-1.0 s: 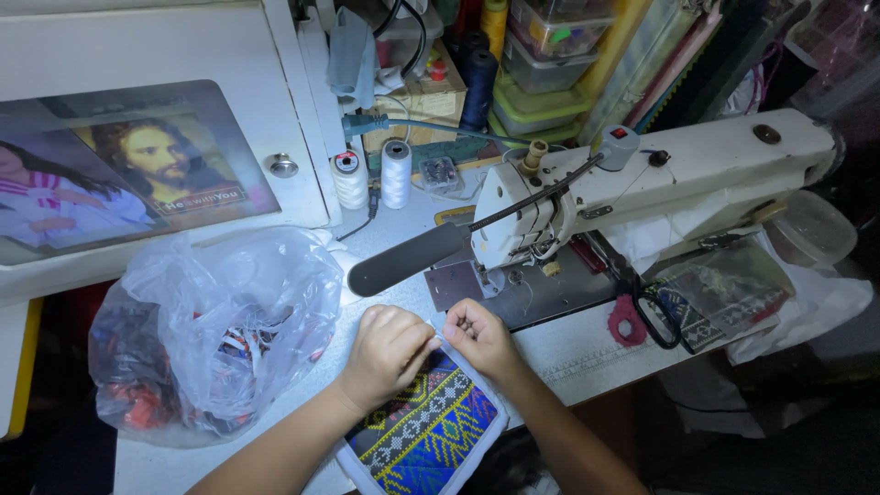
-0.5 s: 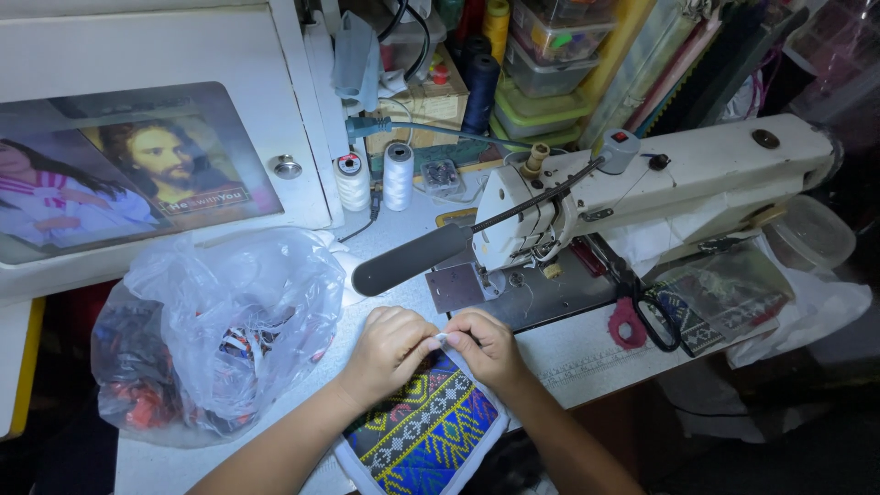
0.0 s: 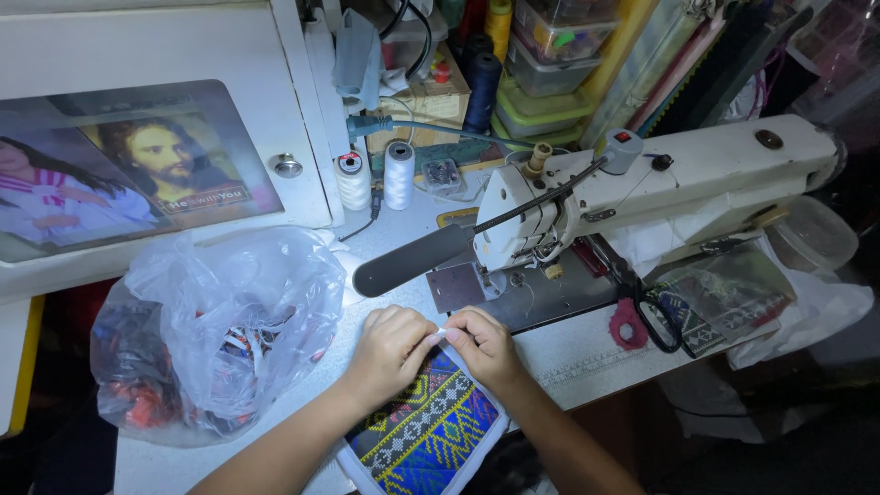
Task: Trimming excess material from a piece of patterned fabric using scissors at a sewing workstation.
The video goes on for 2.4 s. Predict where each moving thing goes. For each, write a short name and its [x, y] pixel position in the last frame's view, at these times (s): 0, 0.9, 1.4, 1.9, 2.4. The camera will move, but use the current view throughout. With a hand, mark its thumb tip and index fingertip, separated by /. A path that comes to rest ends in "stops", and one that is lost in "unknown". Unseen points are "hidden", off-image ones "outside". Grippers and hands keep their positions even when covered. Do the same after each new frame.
left hand: [441, 338]/[437, 335] [419, 342]/[436, 344] [431, 343]/[439, 351] [441, 345]/[441, 345] [435, 341]/[433, 339]
right hand: [450, 323]/[443, 330] [463, 327]/[456, 332] [453, 346]/[452, 349] [453, 334]/[452, 331] [447, 331]/[444, 326]

